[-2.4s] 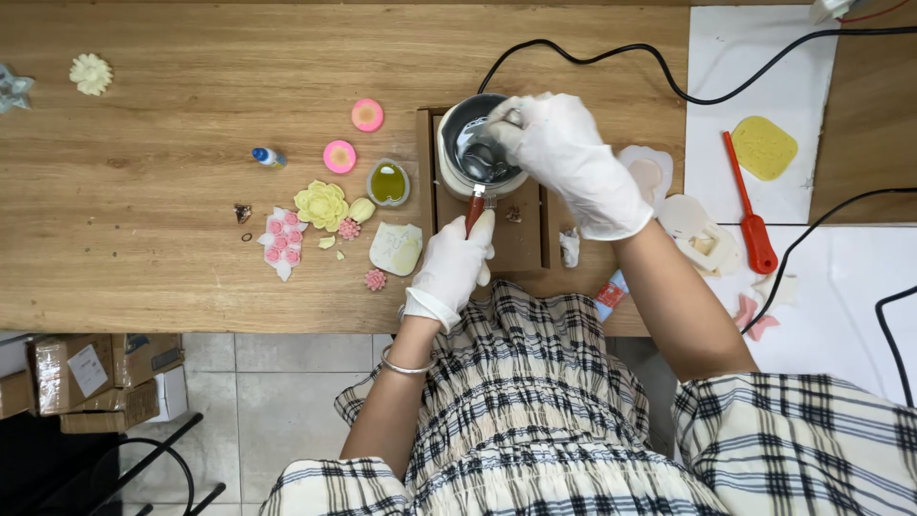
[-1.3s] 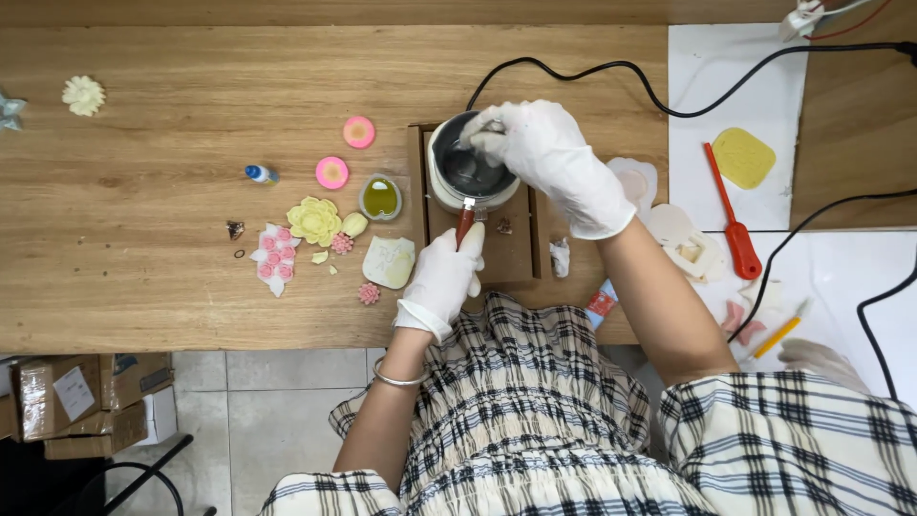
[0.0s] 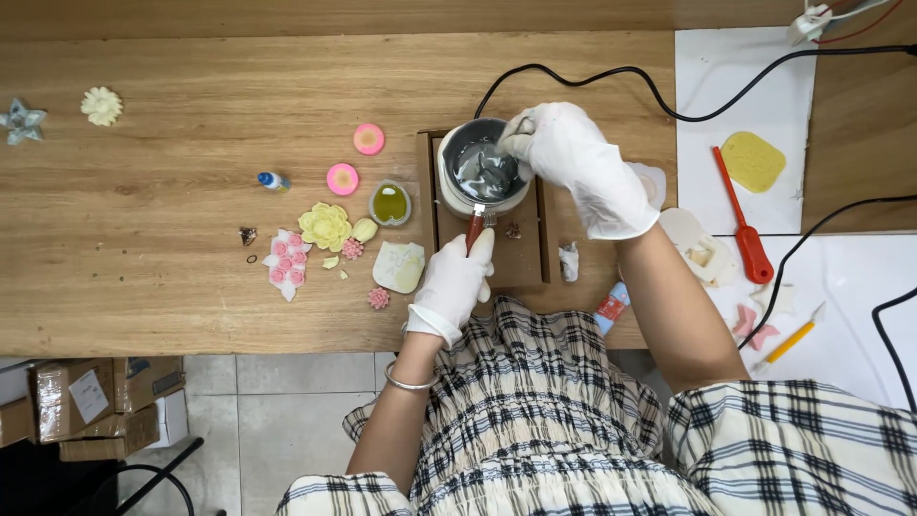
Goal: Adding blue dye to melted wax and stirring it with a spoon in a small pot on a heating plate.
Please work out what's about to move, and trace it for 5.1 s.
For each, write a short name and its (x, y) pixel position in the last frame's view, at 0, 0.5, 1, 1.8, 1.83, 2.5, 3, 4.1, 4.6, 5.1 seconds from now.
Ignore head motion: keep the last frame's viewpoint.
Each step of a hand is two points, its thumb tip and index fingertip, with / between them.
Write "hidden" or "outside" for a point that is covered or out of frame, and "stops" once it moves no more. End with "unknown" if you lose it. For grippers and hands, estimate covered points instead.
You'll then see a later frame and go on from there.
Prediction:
metal spoon: (504, 145) (513, 138) (520, 132) (537, 162) (536, 160) (527, 143) (517, 165) (504, 159) (494, 171) (500, 173)
right hand: (504, 146)/(500, 152) (513, 127)/(507, 132) (521, 135)/(514, 123) (560, 150)/(542, 148) (561, 148)/(543, 145) (550, 152)/(539, 137) (529, 154)/(518, 150) (530, 168)/(499, 147) (524, 176)/(491, 157) (531, 191)/(500, 165)

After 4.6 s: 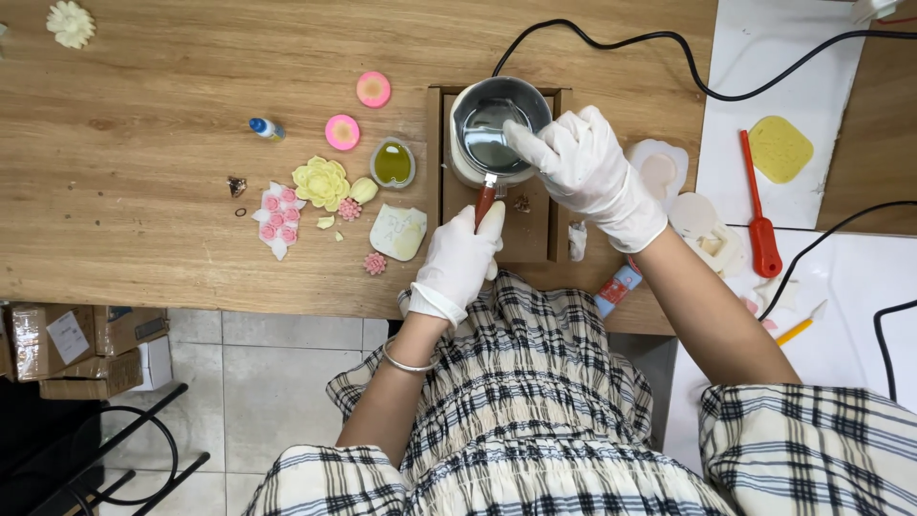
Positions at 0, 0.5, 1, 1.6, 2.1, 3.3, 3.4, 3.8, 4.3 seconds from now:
metal spoon: (510, 138) (517, 140) (537, 125) (533, 117) (529, 114) (528, 102) (541, 117) (520, 131) (535, 122)
right hand: (541, 146)/(509, 121) (546, 163)/(518, 131) (561, 153)/(535, 121) (552, 145)/(528, 116) (543, 111)/(533, 106) (533, 91)/(525, 89) (552, 108)/(546, 113) (526, 125)/(520, 128) (542, 114)/(543, 120)

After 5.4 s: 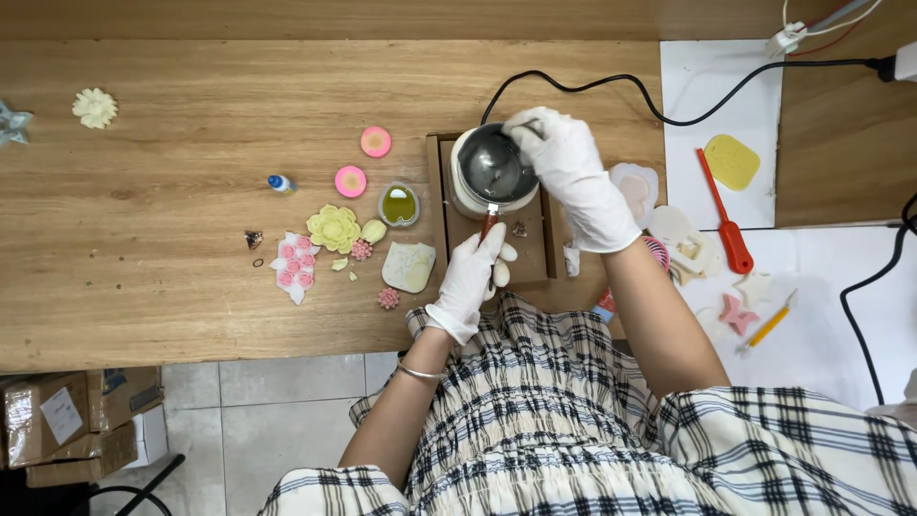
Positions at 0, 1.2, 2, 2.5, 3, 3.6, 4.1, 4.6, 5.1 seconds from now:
metal spoon: (513, 138) (511, 141) (505, 149) (502, 163) (510, 161) (505, 162) (517, 156) (519, 152) (511, 141)
right hand: (512, 131)/(507, 129) (519, 129)/(518, 136) (507, 140)/(505, 138) (506, 156)/(505, 155) (514, 146)/(518, 146) (504, 154)/(502, 154) (520, 148)/(522, 149) (520, 146)/(519, 146) (515, 132)/(510, 131)

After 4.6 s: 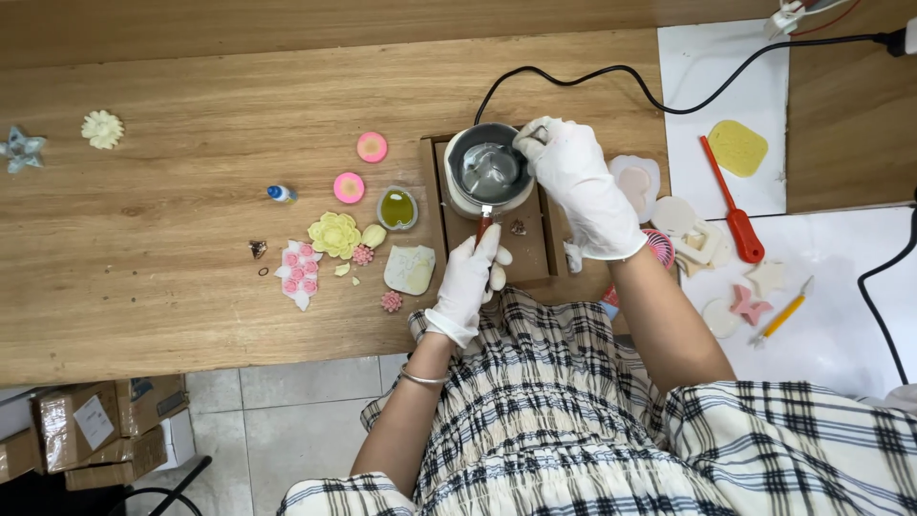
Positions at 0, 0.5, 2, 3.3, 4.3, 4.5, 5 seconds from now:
metal spoon: (517, 149) (509, 139) (505, 138) (488, 157) (493, 140) (488, 160) (500, 150)
right hand: (518, 143)/(518, 143) (513, 129)/(508, 128) (510, 128)/(510, 126) (483, 152)/(489, 152) (488, 128)/(493, 130) (485, 151)/(492, 148) (501, 140)/(510, 145)

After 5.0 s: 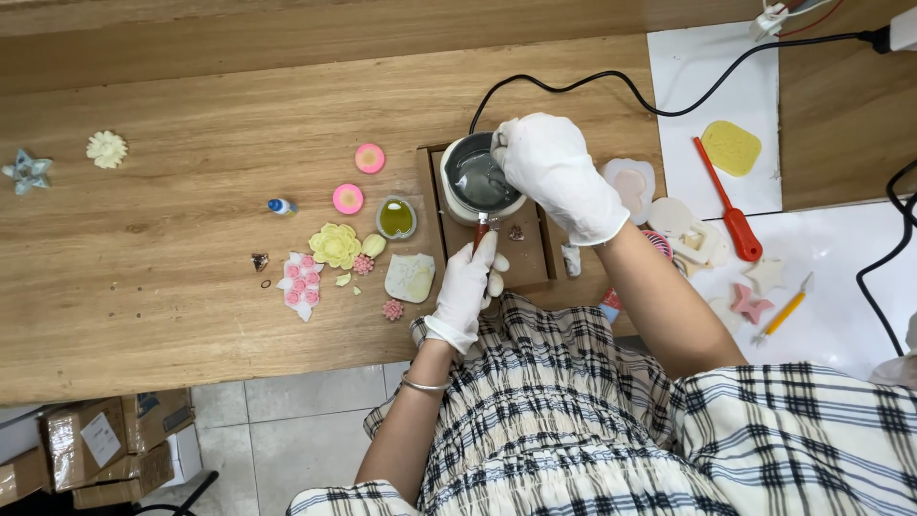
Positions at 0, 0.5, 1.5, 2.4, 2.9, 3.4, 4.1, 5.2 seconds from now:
metal spoon: (496, 159) (487, 150) (501, 165) (510, 141) (535, 178) (520, 181) (529, 164) (520, 166)
left hand: (489, 233)/(500, 267) (490, 234)/(500, 266) (492, 235)/(501, 267) (500, 238)/(505, 256) stops
right hand: (496, 150)/(505, 154) (482, 138)/(489, 136) (498, 157)/(504, 157) (534, 152)/(509, 144) (552, 177)/(539, 173) (543, 180)/(528, 176) (547, 181)/(530, 160) (540, 187)/(519, 168)

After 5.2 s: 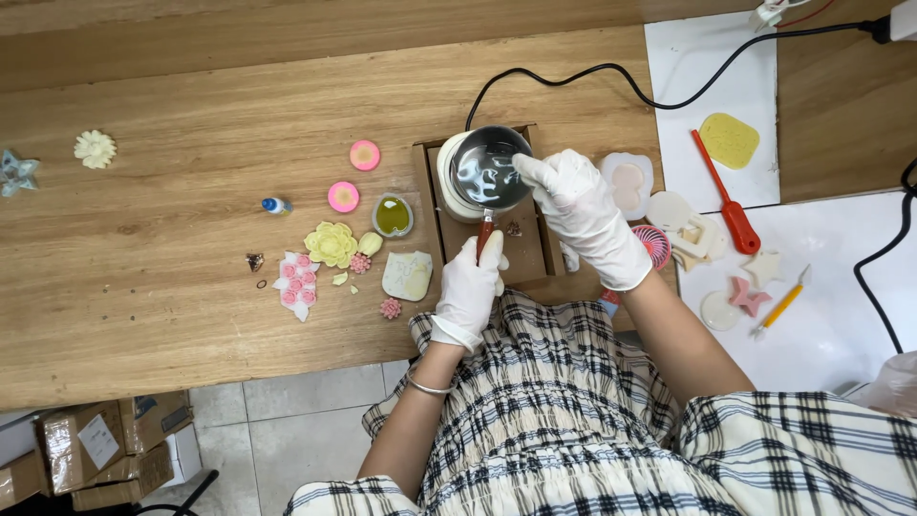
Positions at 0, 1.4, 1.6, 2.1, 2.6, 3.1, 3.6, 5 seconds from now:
metal spoon: (517, 162) (519, 182) (513, 183) (512, 163) (520, 189) (523, 171) (527, 182) (522, 184)
right hand: (538, 183)/(517, 164) (535, 181)/(522, 179) (535, 180)/(520, 178) (529, 182)/(518, 162) (530, 189)/(523, 183) (537, 180)/(532, 162) (538, 188)/(532, 175) (541, 181)/(529, 181)

